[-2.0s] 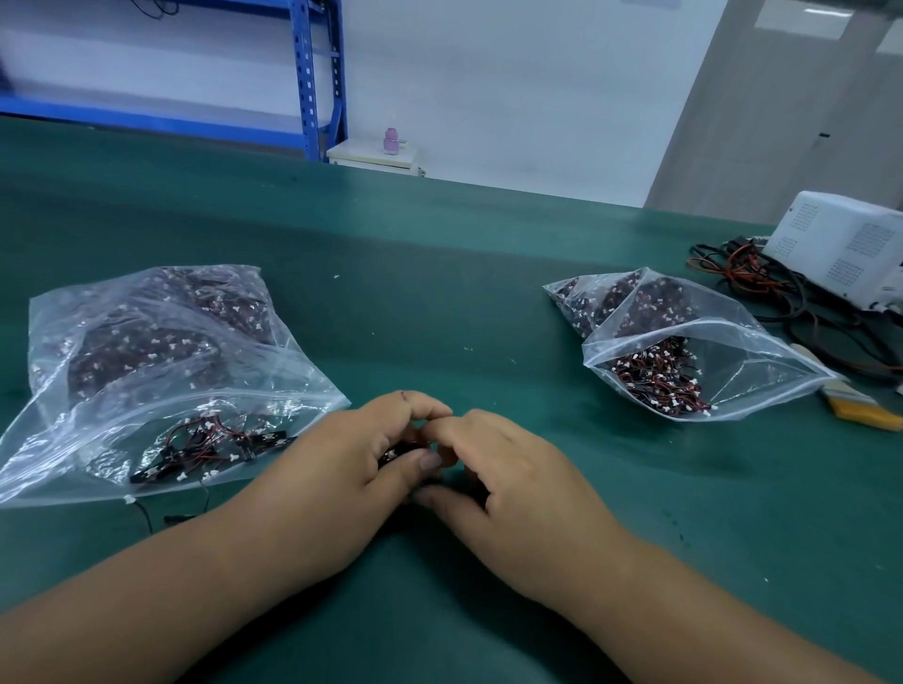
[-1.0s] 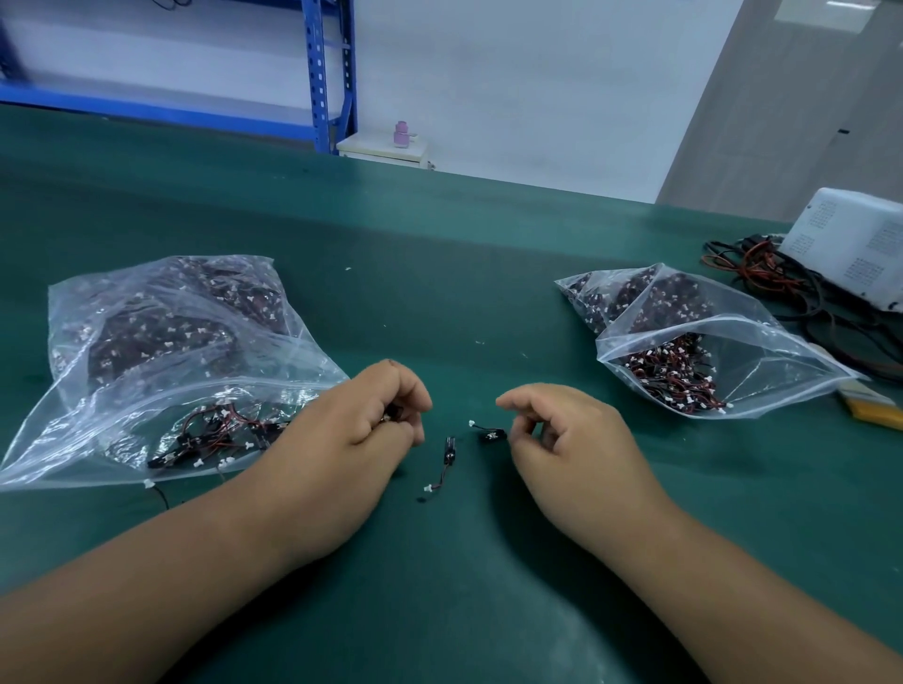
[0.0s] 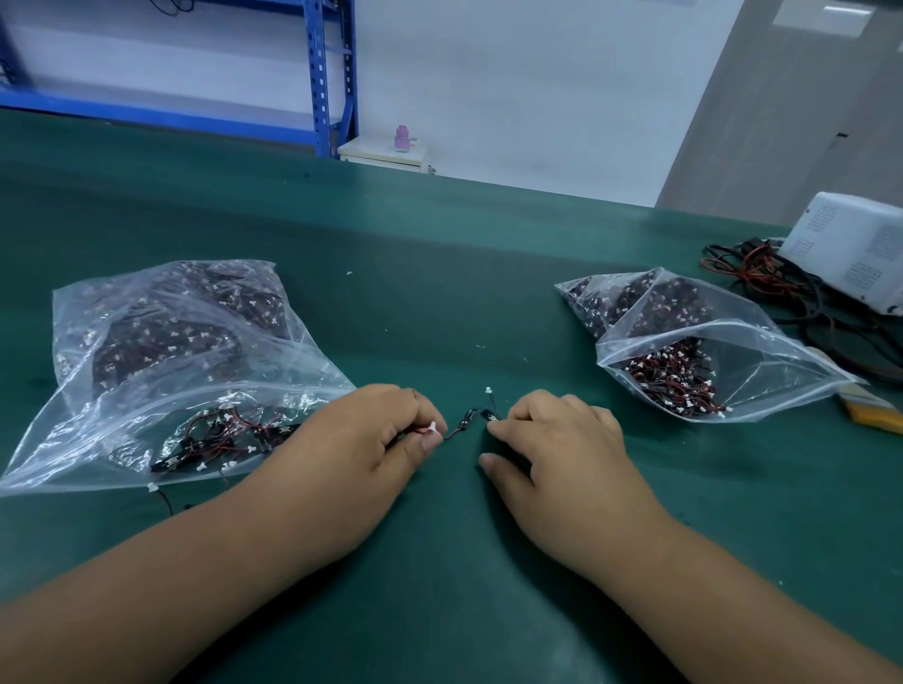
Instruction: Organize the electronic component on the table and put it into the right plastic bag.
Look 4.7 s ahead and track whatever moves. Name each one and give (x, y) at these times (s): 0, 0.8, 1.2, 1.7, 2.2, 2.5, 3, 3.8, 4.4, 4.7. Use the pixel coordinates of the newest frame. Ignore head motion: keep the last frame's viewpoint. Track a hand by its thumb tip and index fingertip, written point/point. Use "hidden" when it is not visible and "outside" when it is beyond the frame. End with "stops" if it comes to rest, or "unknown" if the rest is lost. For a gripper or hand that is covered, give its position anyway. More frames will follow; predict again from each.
small black component with red-black wire: hidden (454, 458) (505, 393) (512, 416) stops
tangled bunch of wired components: (223, 439) (223, 439) (223, 439) (223, 439) (223, 439) (247, 433) (272, 427) (306, 453) (336, 476) (305, 525)
left hand: (433, 432)/(444, 440) (444, 468)/(489, 411) (438, 442)/(457, 433) (482, 478)/(493, 469) (438, 434)/(427, 444) (312, 384)/(287, 405) (285, 401)/(269, 407) unknown
right hand: (476, 453)/(490, 446) (470, 461)/(484, 478) (546, 396)/(556, 422) (443, 481)/(435, 464) (516, 445)/(547, 469) (543, 411)/(544, 413) (523, 435)/(520, 419) (524, 432)/(530, 435) (525, 429)/(526, 429) (525, 430)/(538, 443)

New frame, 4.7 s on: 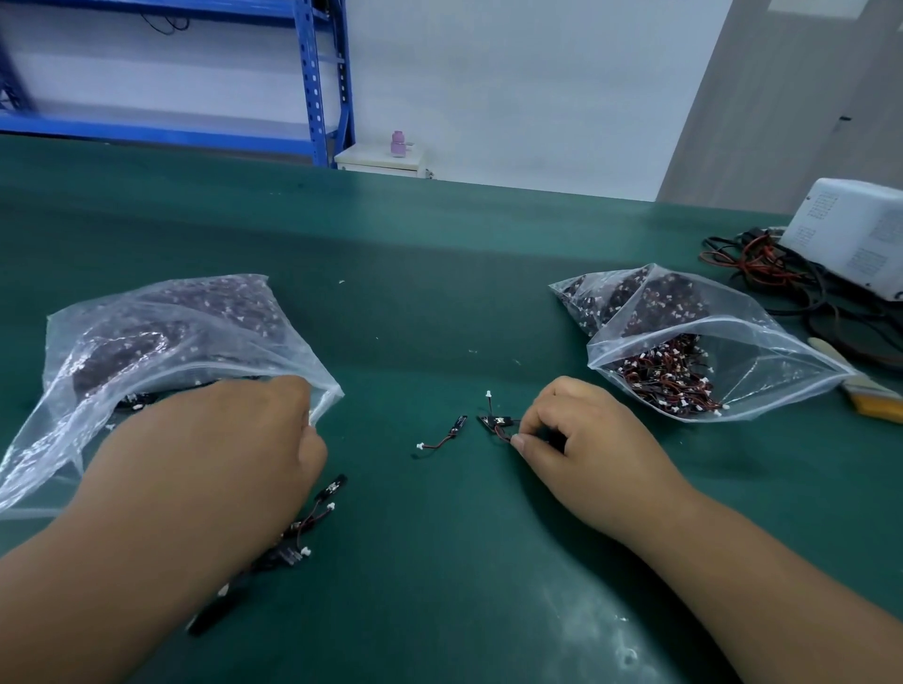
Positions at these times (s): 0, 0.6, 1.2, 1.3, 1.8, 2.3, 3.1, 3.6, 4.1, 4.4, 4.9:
tangled bunch of wired components: (286, 543) (427, 469) (405, 483) (399, 478) hidden hidden (284, 560) (360, 492) (398, 499) (427, 505) (432, 504)
left hand: (303, 411)/(280, 432) (411, 500)/(405, 501) (421, 479)/(432, 453) (415, 470)/(430, 439) (401, 470)/(407, 448) (398, 463)/(419, 443) (378, 481)/(331, 442) (375, 494)/(336, 482) (410, 490)/(402, 482) (436, 499)/(427, 493) (440, 483)/(455, 472)
right hand: (516, 436)/(529, 449) (474, 451)/(466, 407) (474, 450)/(487, 458) (511, 415)/(511, 428) (571, 423)/(539, 396) (570, 421)/(533, 385) (461, 464)/(479, 481) (457, 477)/(477, 493) (429, 510)/(422, 503) (447, 484)/(430, 472) (422, 515)/(441, 520)

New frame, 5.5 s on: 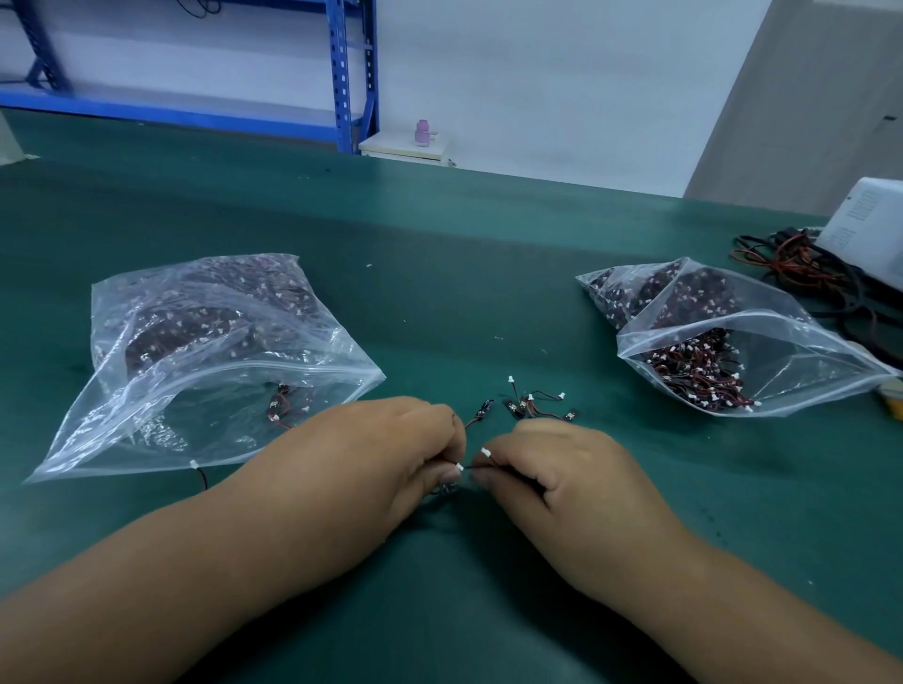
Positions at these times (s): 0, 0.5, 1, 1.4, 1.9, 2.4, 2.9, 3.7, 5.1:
tangled bunch of wired components: (449, 482) (446, 489) (440, 475) (434, 478) (437, 477) (426, 496) (372, 511) (372, 511) (385, 521)
small black component with red-black wire: hidden hidden (530, 413) (514, 455) (501, 453) hidden hidden (512, 460) (512, 460)
small black component with red-black wire: hidden hidden hidden hidden hidden hidden (430, 418) (455, 403) (452, 484)
left hand: (464, 466)/(461, 462) (464, 474)/(450, 455) (453, 450)/(454, 422) (451, 452)/(465, 425) (455, 459)/(466, 426) (465, 439)/(476, 416) (446, 380)/(441, 350) (424, 393)/(433, 384) (432, 431)/(429, 418)
right hand: (474, 467)/(479, 480) (513, 435)/(525, 456) (533, 397)/(582, 438) (548, 404)/(571, 438) (505, 450)/(519, 460) (461, 477)/(467, 473) (431, 473)/(444, 480) (514, 430)/(538, 456) (543, 427)/(570, 453)

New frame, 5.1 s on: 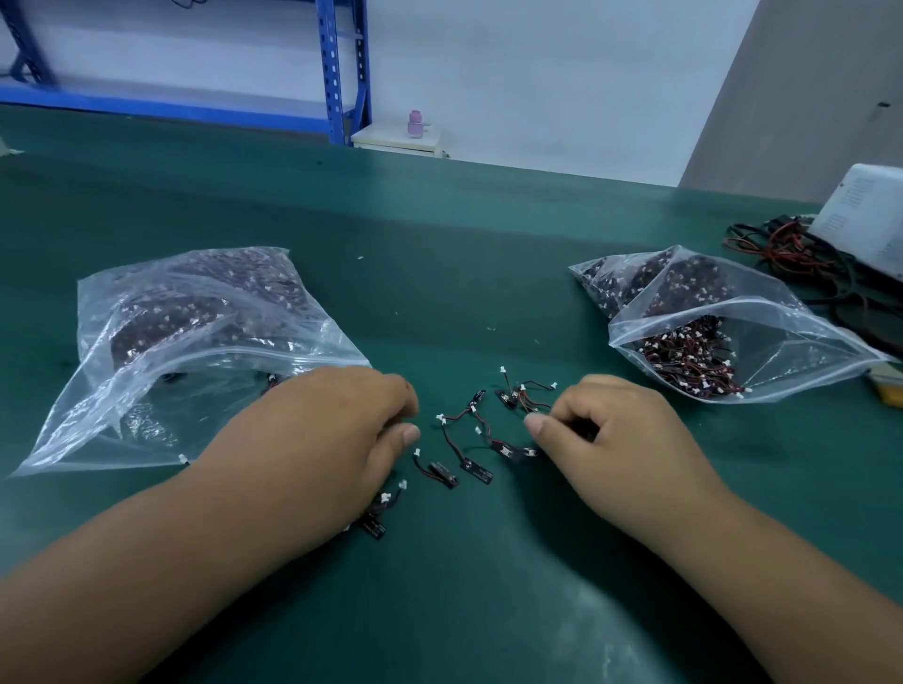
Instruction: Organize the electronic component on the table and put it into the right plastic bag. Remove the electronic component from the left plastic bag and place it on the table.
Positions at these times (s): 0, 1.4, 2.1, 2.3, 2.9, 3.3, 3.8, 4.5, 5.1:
tangled bunch of wired components: (375, 512) (403, 503) (392, 495) (386, 504) (378, 495) (383, 482) (394, 473) (428, 462) (428, 458)
left hand: (422, 422)/(420, 408) (446, 438)/(455, 418) (446, 531)/(413, 455) (429, 541)/(409, 479) (398, 500)/(400, 488) (392, 471)/(394, 466) (405, 478)/(404, 464) (428, 468)/(447, 463) (424, 469)/(443, 461)
right hand: (534, 416)/(562, 442) (536, 410)/(517, 413) (557, 403)/(546, 394) (568, 392)/(566, 408) (589, 361)/(583, 391) (512, 452)/(513, 360) (459, 407)/(481, 396) (597, 404)/(589, 405) (674, 314)/(677, 326)

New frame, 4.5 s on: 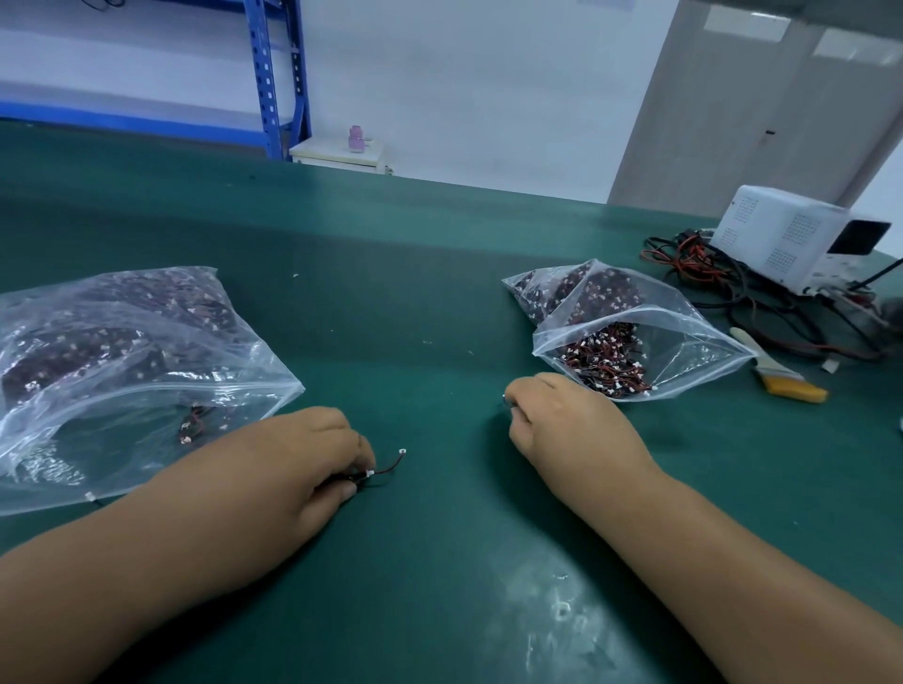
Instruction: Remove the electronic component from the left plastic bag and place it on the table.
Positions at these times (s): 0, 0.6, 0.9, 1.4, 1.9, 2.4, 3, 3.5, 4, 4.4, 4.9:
tangled bunch of wired components: (358, 478) (359, 474) (358, 475) (358, 477) (363, 468) (361, 476) (374, 479) (383, 476) (386, 475) (391, 474) (380, 478)
left hand: (360, 484)/(378, 477) (356, 485)/(374, 476) (356, 483)/(372, 472) (359, 482)/(378, 474) (361, 482)/(391, 455) (370, 486)/(386, 454) (387, 481)/(391, 461) (376, 478)/(374, 472) (384, 475)/(389, 467) (385, 477)/(388, 467) (392, 490)/(390, 468)
right hand: (523, 409)/(518, 410) (586, 322)/(591, 333) (524, 411)/(563, 408) (562, 430)/(559, 429) (619, 346)/(626, 356) (376, 487)/(397, 447) (386, 479)/(398, 482) (377, 484)/(389, 478) (384, 481)/(398, 482) (404, 481)/(395, 481) (394, 476)/(402, 483)

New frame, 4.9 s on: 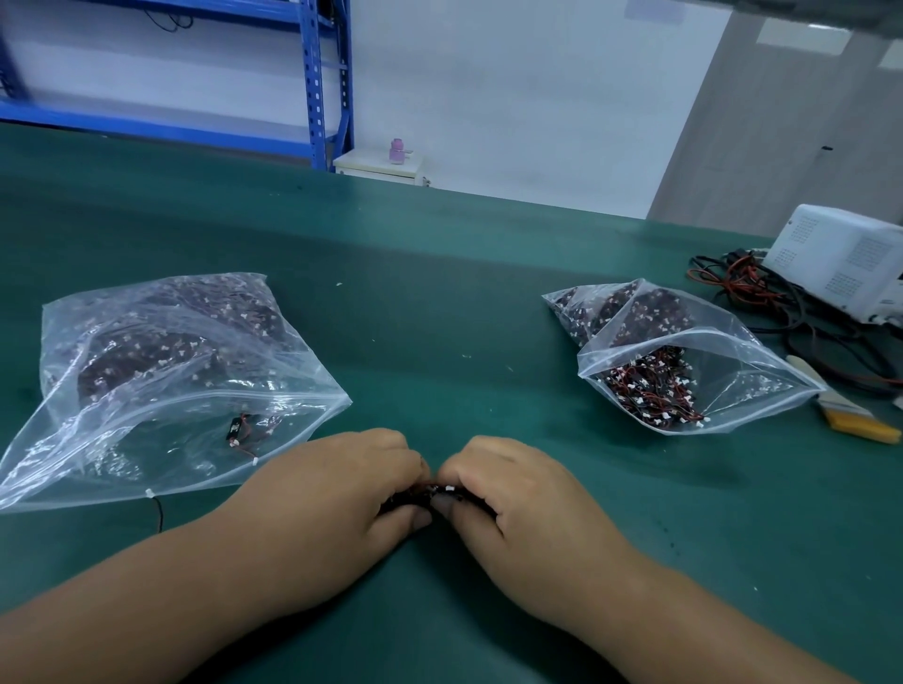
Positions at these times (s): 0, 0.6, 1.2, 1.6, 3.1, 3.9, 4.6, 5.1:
tangled bunch of wired components: (423, 495) (427, 490) (431, 487) (432, 482) (411, 492) (406, 484) (404, 501) (376, 509)
small black component with red-black wire: hidden (466, 462) (464, 456) (454, 464) (446, 402) stops
small black component with red-black wire: hidden hidden hidden hidden (494, 444) (487, 412) (478, 413) (478, 413)
small black component with red-black wire: hidden hidden hidden hidden (437, 497) (443, 481) (418, 505) (478, 413)
left hand: (435, 508)/(432, 485) (432, 494)/(425, 485) (429, 487)/(421, 487) (422, 470)/(419, 481) (423, 488)/(433, 478) (427, 481)/(428, 477) (413, 461)/(437, 451) (396, 512)/(389, 488)
right hand: (437, 494)/(444, 501) (461, 466)/(471, 490) (457, 462)/(457, 470) (473, 470)/(469, 469) (513, 435)/(475, 393) (519, 439)/(490, 417) (444, 519)/(451, 494) (528, 416)/(537, 437)

